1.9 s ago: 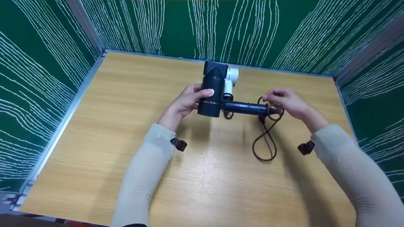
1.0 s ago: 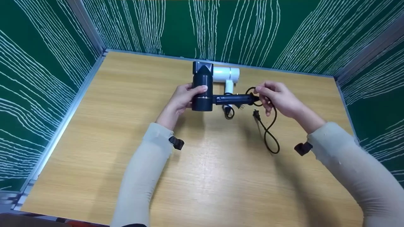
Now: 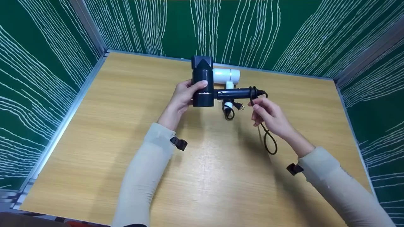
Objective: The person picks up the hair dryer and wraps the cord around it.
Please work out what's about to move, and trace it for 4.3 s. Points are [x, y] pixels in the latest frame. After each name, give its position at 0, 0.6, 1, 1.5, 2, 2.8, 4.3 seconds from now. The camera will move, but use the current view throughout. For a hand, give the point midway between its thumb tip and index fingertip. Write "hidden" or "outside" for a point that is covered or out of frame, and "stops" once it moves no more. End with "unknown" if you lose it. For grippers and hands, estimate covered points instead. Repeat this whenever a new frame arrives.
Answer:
black hair dryer with cord: [208, 89] [208, 87] [210, 89] [213, 94] [214, 98] [212, 97] [212, 87]
left hand: [212, 80] [212, 77] [215, 80] [218, 84] [220, 88] [218, 87] [215, 78]
right hand: [259, 106] [257, 117] [258, 117] [264, 112] [264, 99] [260, 95] [253, 111]

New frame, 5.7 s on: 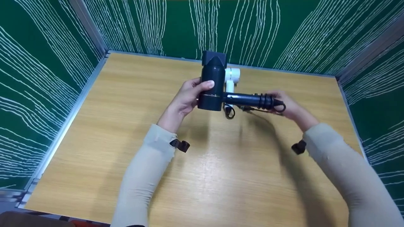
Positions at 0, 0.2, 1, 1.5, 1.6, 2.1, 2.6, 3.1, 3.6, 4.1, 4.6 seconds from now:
black hair dryer with cord: [217, 90] [217, 93] [212, 91] [209, 84] [210, 85] [211, 86] [210, 85] [211, 81] [214, 84] [218, 91] [217, 94]
left hand: [221, 80] [222, 82] [217, 81] [213, 75] [214, 75] [214, 76] [213, 75] [214, 70] [218, 74] [223, 81] [223, 84]

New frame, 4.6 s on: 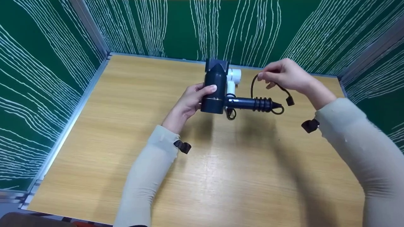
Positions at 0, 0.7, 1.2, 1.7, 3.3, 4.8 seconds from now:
black hair dryer with cord: [218, 95] [214, 90] [217, 88] [216, 86] [219, 89] [215, 88]
left hand: [224, 85] [217, 80] [219, 77] [219, 77] [223, 79] [217, 78]
right hand: [266, 76] [260, 94] [253, 108] [252, 111] [263, 94] [252, 90]

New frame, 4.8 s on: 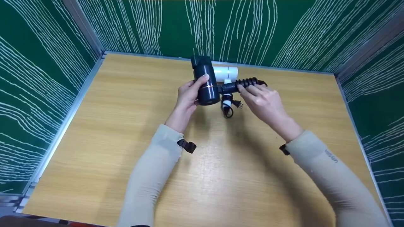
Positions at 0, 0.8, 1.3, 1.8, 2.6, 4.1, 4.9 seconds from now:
black hair dryer with cord: [211, 86] [215, 85] [216, 85] [218, 86] [224, 86] [274, 82] [274, 83]
left hand: [213, 76] [216, 75] [218, 75] [219, 76] [223, 78] [200, 105] [200, 117]
right hand: [248, 88] [250, 88] [249, 88] [248, 87] [254, 86] [288, 93] [287, 96]

